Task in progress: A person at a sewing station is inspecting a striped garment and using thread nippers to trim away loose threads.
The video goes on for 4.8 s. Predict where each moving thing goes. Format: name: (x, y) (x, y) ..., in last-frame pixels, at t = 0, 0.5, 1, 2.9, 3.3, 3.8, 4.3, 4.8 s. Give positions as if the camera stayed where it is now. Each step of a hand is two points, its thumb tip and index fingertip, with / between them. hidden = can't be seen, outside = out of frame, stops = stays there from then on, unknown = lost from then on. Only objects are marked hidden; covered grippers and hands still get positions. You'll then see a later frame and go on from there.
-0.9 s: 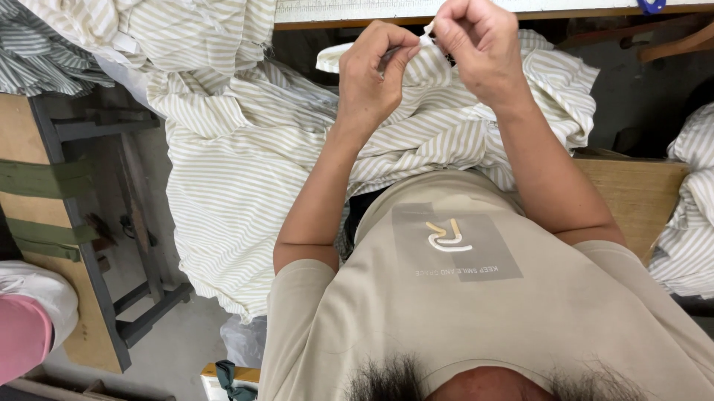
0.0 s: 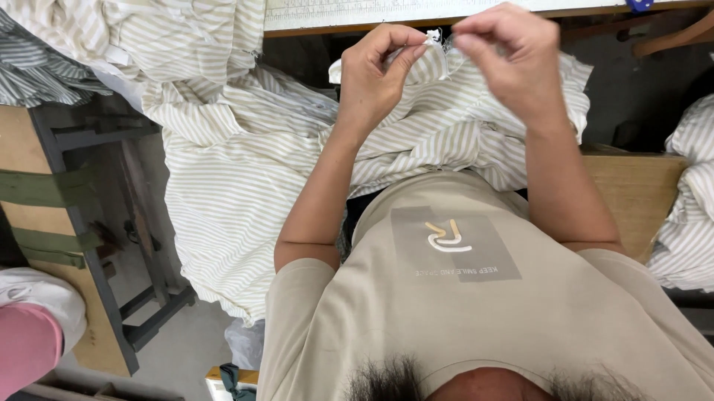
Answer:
beige and white striped garment: (441, 120) (446, 119) (445, 119) (447, 117) (446, 121) (439, 121) (425, 103) (416, 99)
blue thread nippers: (639, 4) hidden hidden hidden outside stops
left hand: (423, 48)/(424, 44) (420, 42)/(426, 37) (413, 35)/(412, 29) (418, 50)/(408, 32) (425, 46)/(413, 33) (418, 35)/(417, 27) (376, 53)/(377, 22) outside

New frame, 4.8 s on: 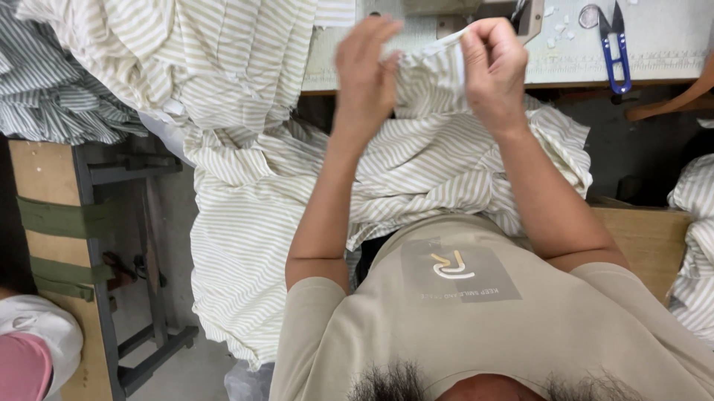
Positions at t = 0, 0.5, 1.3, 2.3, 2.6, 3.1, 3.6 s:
beige and white striped garment: (435, 154) (433, 112) (441, 104) (451, 102) stops
left hand: (397, 57)/(403, 31) outside outside outside outside outside outside
right hand: (468, 32)/(467, 41) outside outside outside outside/(489, 4) outside/(490, 0) outside

